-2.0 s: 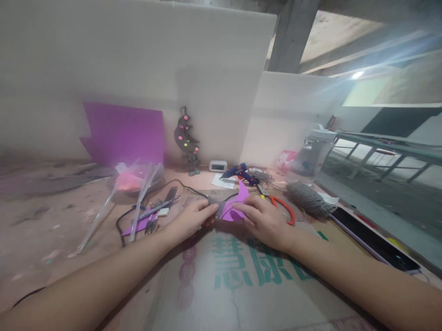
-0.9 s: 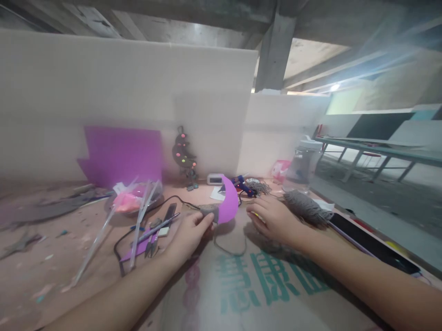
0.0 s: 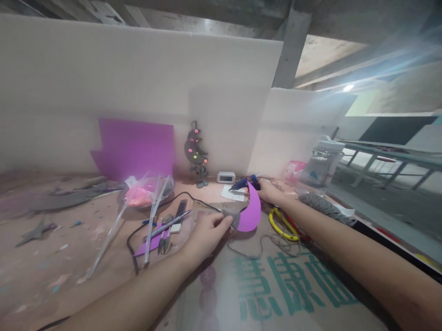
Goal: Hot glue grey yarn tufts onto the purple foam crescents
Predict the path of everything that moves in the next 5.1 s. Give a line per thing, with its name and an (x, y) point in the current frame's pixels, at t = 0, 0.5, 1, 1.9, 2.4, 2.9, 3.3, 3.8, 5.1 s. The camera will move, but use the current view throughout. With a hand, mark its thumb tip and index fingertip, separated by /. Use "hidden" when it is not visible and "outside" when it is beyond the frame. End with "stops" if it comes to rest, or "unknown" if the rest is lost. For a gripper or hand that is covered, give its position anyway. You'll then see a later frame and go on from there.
purple foam crescent with yarn-wrapped tip: (251, 214) (253, 218) (250, 214) (254, 218) (246, 208) (248, 200) stops
blue hot glue gun: (247, 183) (252, 182) (280, 183) (278, 218) (273, 215) (268, 226) (268, 225) (265, 230) (266, 229)
left hand: (232, 217)/(226, 234) (234, 220)/(227, 234) (232, 218)/(226, 232) (232, 216)/(226, 231) (226, 210)/(224, 228) (229, 214)/(224, 227) (225, 210)/(223, 220) (226, 210)/(226, 217) (227, 210)/(226, 219)
right hand: (248, 192)/(251, 189) (251, 191)/(255, 192) (272, 191)/(268, 192) (263, 221)/(266, 219) (265, 221)/(263, 219) (262, 232)/(267, 232) (264, 229)/(272, 233) (259, 235)/(270, 238) (261, 234)/(271, 238)

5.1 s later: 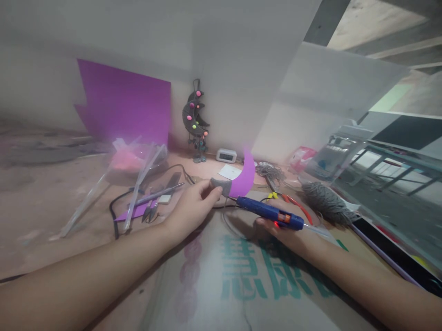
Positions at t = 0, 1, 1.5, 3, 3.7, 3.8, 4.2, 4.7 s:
purple foam crescent with yarn-wrapped tip: (245, 180) (246, 180) (248, 180) (248, 184) (259, 203) (258, 202) (250, 186) (249, 197)
blue hot glue gun: (269, 212) (271, 209) (273, 207) (305, 187) (278, 148) (264, 150) (240, 166) (252, 168)
left hand: (222, 187)/(221, 196) (222, 190)/(219, 199) (223, 191)/(218, 201) (223, 190)/(215, 202) (232, 203)/(223, 214) (231, 202)/(223, 213) (223, 192)/(216, 204) unknown
right hand: (257, 216)/(268, 222) (257, 213)/(269, 219) (258, 211)/(271, 216) (287, 189)/(280, 205) (272, 154)/(270, 167) (259, 156)/(261, 163) (249, 171)/(250, 169) (238, 253)/(241, 237)

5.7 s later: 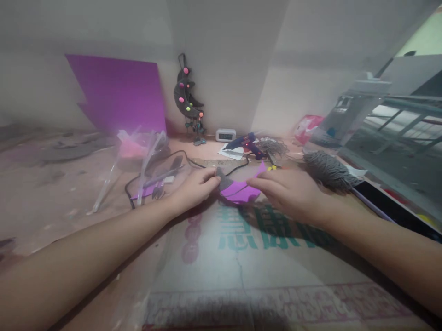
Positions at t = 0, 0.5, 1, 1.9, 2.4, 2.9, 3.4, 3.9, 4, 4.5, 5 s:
purple foam crescent with yarn-wrapped tip: (240, 192) (245, 197) (248, 194) (252, 210) (256, 210) (259, 209) (258, 205) (255, 206) (255, 206) (255, 207) (250, 171)
grey yarn strand: (236, 191) (248, 184) (226, 189) (236, 192) (239, 190) (242, 191) (240, 187) (239, 189) (238, 189) (239, 190) hidden
left hand: (219, 178)/(215, 187) (221, 182)/(215, 190) (218, 180)/(212, 188) (228, 183)/(228, 177) (223, 193)/(234, 185) (230, 197)/(237, 187) (229, 185)/(237, 184) (230, 186)/(231, 182) (229, 186)/(230, 182) (230, 187)/(229, 182) (224, 176)/(216, 172)
right hand: (262, 189)/(247, 185) (276, 172)/(270, 174) (271, 170)/(260, 165) (243, 191)/(239, 182) (246, 188)/(246, 184) (249, 186)/(246, 182) (248, 188)/(248, 187) (248, 189)/(245, 189) (249, 189)/(245, 190) (249, 185)/(245, 183) (252, 177)/(253, 192)

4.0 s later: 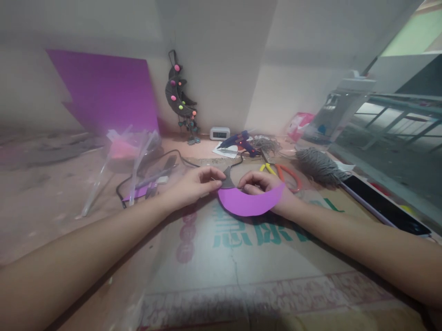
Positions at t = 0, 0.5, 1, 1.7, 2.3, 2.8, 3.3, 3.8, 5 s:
purple foam crescent with yarn-wrapped tip: (249, 203) (249, 204) (244, 169) (244, 168) (239, 169) (238, 170) (237, 167) (242, 161) (261, 170)
left hand: (224, 184)/(224, 180) (224, 185)/(223, 181) (218, 174)/(210, 171) (230, 193)/(224, 191) (230, 192)/(228, 195) (230, 193)/(227, 197) (229, 188)/(222, 198) (227, 183)/(226, 184) (232, 197)/(231, 197)
right hand: (243, 186)/(240, 188) (243, 183)/(239, 181) (246, 174)/(247, 189) (248, 173)/(253, 189) (241, 186)/(241, 194) (240, 187)/(242, 196) (241, 185)/(247, 197) (245, 178)/(251, 193) (243, 185)/(248, 199)

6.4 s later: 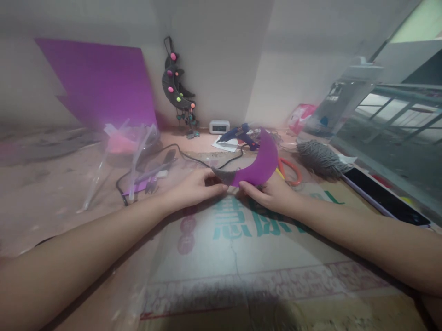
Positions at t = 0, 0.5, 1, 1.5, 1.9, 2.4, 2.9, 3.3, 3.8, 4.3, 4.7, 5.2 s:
purple foam crescent with yarn-wrapped tip: (260, 168) (260, 171) (272, 148) (305, 126) (265, 146) (245, 163) (242, 166) (242, 167) (241, 167) (244, 163) (242, 164) (237, 159)
grey yarn strand: hidden hidden (236, 189) hidden hidden hidden hidden hidden (226, 178) (225, 174) hidden hidden
left hand: (228, 188)/(231, 185) (224, 190)/(232, 189) (221, 193)/(225, 195) (220, 192)/(221, 198) (227, 179)/(226, 167) (234, 190)/(228, 183) (230, 185)/(232, 179) (231, 183)/(234, 188) (226, 174)/(222, 185) (218, 167)/(223, 174) (233, 191)/(223, 192) (232, 187)/(226, 193)
right hand: (242, 183)/(242, 187) (243, 183)/(242, 188) (254, 167)/(253, 186) (283, 136)/(272, 152) (252, 165)/(254, 185) (241, 185)/(247, 197) (240, 187)/(243, 197) (241, 186)/(243, 197) (240, 186)/(245, 198) (241, 182)/(246, 195) (240, 184)/(246, 195) (240, 194)/(235, 184)

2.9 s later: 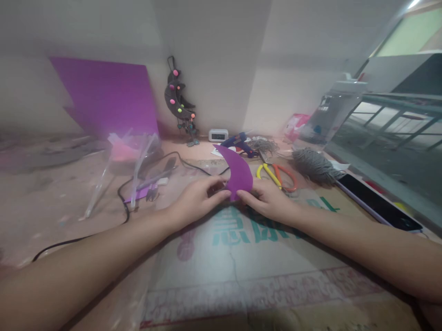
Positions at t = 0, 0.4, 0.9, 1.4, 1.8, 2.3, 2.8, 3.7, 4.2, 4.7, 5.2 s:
purple foam crescent with yarn-wrapped tip: (240, 174) (240, 174) (239, 175) (241, 171) (240, 171) (235, 167) (238, 170) (229, 163) (242, 172) (240, 165) (234, 164)
grey yarn strand: hidden hidden (225, 185) (224, 182) hidden hidden hidden (239, 183) (236, 186) (234, 188) (231, 191)
left hand: (228, 192)/(230, 186) (229, 190)/(233, 195) (224, 182)/(221, 192) (217, 175)/(222, 182) (231, 198)/(221, 199) (230, 194)/(225, 200) (234, 203)/(226, 206) (227, 185)/(216, 194) (228, 190)/(231, 188) (226, 185)/(226, 186) (226, 185)/(227, 186)
right hand: (238, 194)/(241, 203) (239, 193)/(241, 203) (238, 193)/(243, 205) (239, 189)/(244, 202) (238, 191)/(244, 201) (238, 201)/(233, 191) (238, 196)/(235, 196) (240, 189)/(245, 188) (242, 189)/(241, 190) (244, 186)/(241, 188) (234, 207)/(227, 196)

